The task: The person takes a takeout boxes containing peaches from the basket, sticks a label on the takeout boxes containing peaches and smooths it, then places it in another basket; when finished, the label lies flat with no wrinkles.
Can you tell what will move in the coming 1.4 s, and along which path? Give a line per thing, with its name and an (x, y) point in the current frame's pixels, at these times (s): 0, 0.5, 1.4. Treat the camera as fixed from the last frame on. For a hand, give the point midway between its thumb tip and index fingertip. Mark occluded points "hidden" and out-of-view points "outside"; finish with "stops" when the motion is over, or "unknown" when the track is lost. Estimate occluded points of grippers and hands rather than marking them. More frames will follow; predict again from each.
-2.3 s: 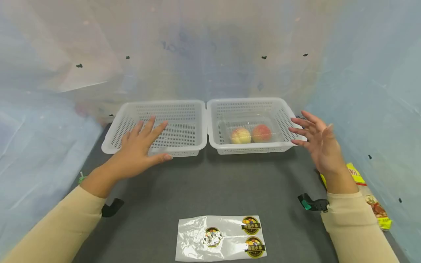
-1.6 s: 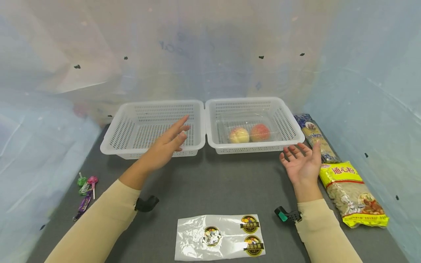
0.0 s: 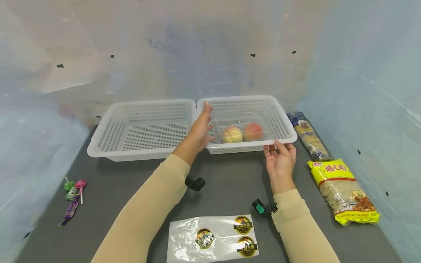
clear plastic box of two peaches: (242, 128) (246, 127) (251, 128)
left hand: (207, 104) (206, 104) (225, 119)

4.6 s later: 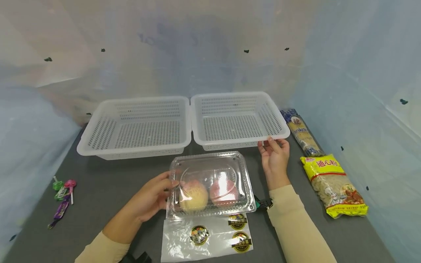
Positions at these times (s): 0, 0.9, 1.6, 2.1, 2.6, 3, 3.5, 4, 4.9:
clear plastic box of two peaches: (210, 186) (201, 181) (198, 187) stops
white sticker backing sheet: (207, 237) (207, 237) (207, 237) (207, 237) (214, 236) (214, 212) (211, 171) (209, 147) (209, 154)
round black and gold label: (199, 235) (199, 235) (199, 235) (199, 235) (207, 236) (208, 213) (201, 169) (202, 148) (206, 155)
left hand: (177, 179) (168, 169) (159, 182) (159, 213) (175, 230) (174, 211) (169, 163) (170, 144) (179, 150)
right hand: (271, 136) (271, 136) (271, 136) (270, 140) (270, 146) (276, 141) (270, 134) (237, 138) (208, 153)

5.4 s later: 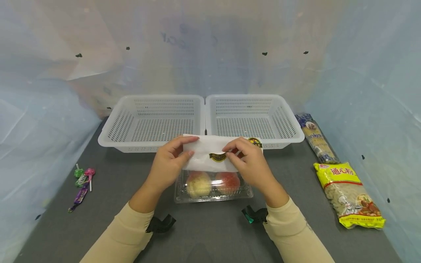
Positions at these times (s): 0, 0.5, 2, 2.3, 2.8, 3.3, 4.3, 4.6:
white sticker backing sheet: (220, 153) (216, 151) (231, 240) stops
round black and gold label: (218, 156) (222, 153) (220, 152) (214, 156) (213, 161) (212, 165) (212, 168) (213, 169)
left hand: (192, 147) (185, 146) (192, 194) (200, 161) (206, 163) (207, 168) (210, 175) (209, 177)
right hand: (222, 153) (230, 148) (225, 151) (218, 155) (215, 160) (212, 165) (212, 173) (211, 173)

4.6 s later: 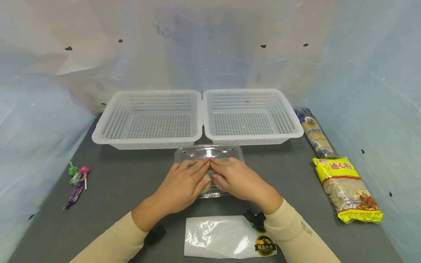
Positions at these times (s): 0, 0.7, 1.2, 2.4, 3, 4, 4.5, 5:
left hand: (206, 174) (206, 188) (206, 188) (201, 187) (198, 186) (137, 147) (116, 143) (100, 145)
right hand: (208, 170) (210, 181) (208, 180) (212, 184) (218, 182) (243, 157) (237, 164) (238, 162)

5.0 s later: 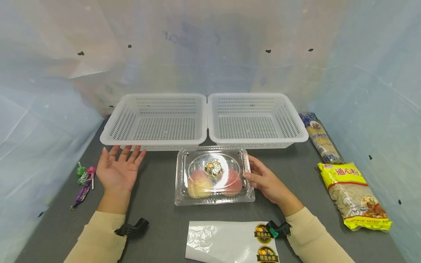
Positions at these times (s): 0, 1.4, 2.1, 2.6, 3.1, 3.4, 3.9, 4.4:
clear plastic box of two peaches: (214, 175) (218, 180) (223, 155) (219, 130) (203, 120) (192, 117) (178, 114) (165, 119)
round black and gold label: (213, 169) (215, 173) (225, 146) (221, 119) (202, 111) (189, 107) (174, 105) (160, 113)
left hand: (107, 146) (117, 141) (115, 143) stops
right hand: (241, 166) (246, 166) (257, 145) (256, 125) (235, 112) (220, 107) (201, 100) (185, 105)

